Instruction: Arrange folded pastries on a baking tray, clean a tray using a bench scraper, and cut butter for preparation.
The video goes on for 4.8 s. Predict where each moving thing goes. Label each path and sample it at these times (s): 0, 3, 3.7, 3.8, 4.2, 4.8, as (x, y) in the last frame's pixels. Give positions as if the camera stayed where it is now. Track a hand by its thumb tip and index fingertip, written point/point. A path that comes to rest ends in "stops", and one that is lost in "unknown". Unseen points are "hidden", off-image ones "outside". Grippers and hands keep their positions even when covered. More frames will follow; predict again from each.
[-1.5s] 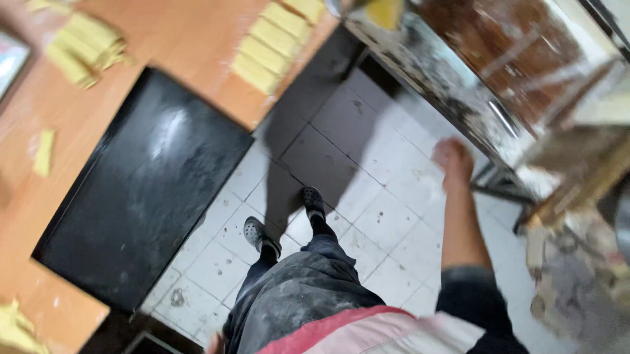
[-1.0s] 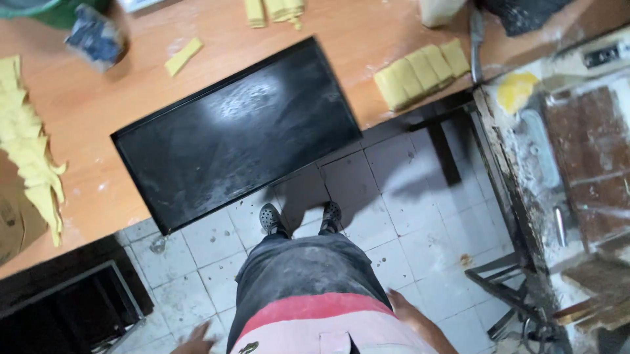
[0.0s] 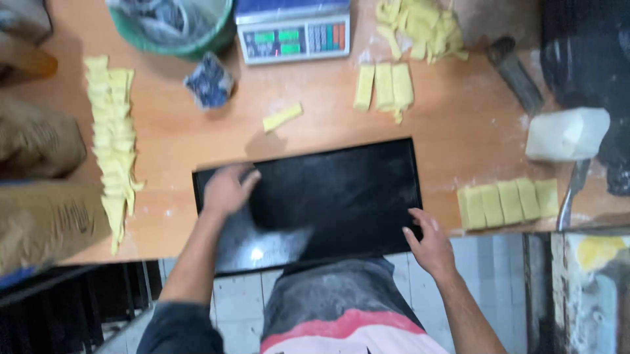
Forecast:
black baking tray: (307, 205) (335, 150) (308, 175) (306, 176) (287, 194) (287, 194)
white and green butter wrapper: hidden outside outside outside outside (522, 155)
left hand: (253, 175)/(245, 169) (445, 163)/(445, 149) (556, 65)/(558, 51) (567, 60)/(565, 45) (598, 57)/(579, 56) (474, 151)/(416, 133)
right hand: (406, 235)/(414, 216) outside outside outside outside (559, 206)/(534, 186)

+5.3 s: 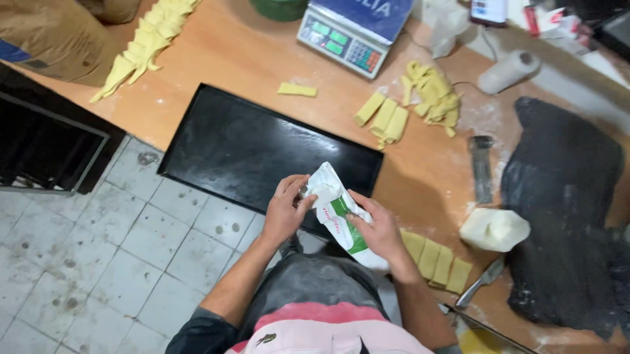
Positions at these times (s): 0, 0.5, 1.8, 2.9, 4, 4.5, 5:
white and green butter wrapper: (341, 214) (287, 162) (238, 165) (289, 164) (305, 160) (297, 162) (275, 151)
left hand: (315, 201)/(307, 179) (247, 151)/(250, 150) (224, 151)/(242, 139) (234, 146)/(236, 129) (245, 156)/(232, 115) (205, 145)/(199, 149) (195, 161)/(185, 159)
right hand: (348, 217)/(352, 192) (320, 178)/(322, 162) (261, 185)/(262, 168) (315, 196)/(311, 191) (346, 201)/(354, 202) (352, 192)/(363, 194) (446, 277)/(450, 280)

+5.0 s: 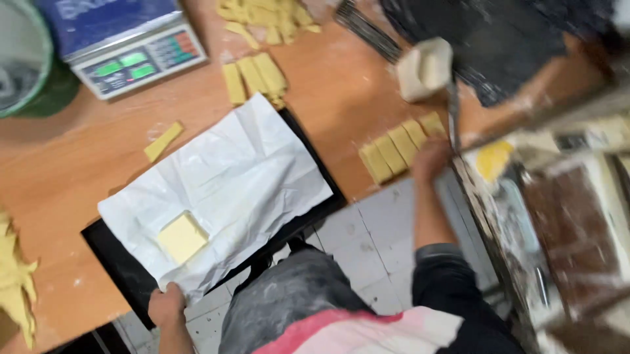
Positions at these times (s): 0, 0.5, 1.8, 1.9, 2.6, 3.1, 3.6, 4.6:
white and green butter wrapper: (217, 197) (223, 183) (205, 194) stops
large butter block: (182, 238) (182, 238) (144, 244) (144, 243) (132, 239) (129, 254) (62, 313) (42, 289)
small cut butter piece: hidden hidden hidden hidden (161, 225) (153, 212) (173, 235) (173, 235)
steel knife: (454, 116) (456, 120) (168, 241) (170, 239) (151, 254) (114, 264) (264, 228) (338, 198)
left hand: (172, 280)/(163, 287) (157, 276)/(134, 278) (169, 255)/(139, 227) (169, 254)/(138, 226) (163, 252)/(150, 233) (164, 253)/(164, 232) (78, 309)/(91, 287) (110, 288)/(100, 290)
right hand: (431, 140)/(436, 138) (442, 119)/(458, 123) (193, 251)/(204, 240) (196, 250)/(205, 237) (176, 249)/(186, 243) (167, 238)/(164, 252) (286, 216)/(286, 227) (346, 218)/(353, 202)

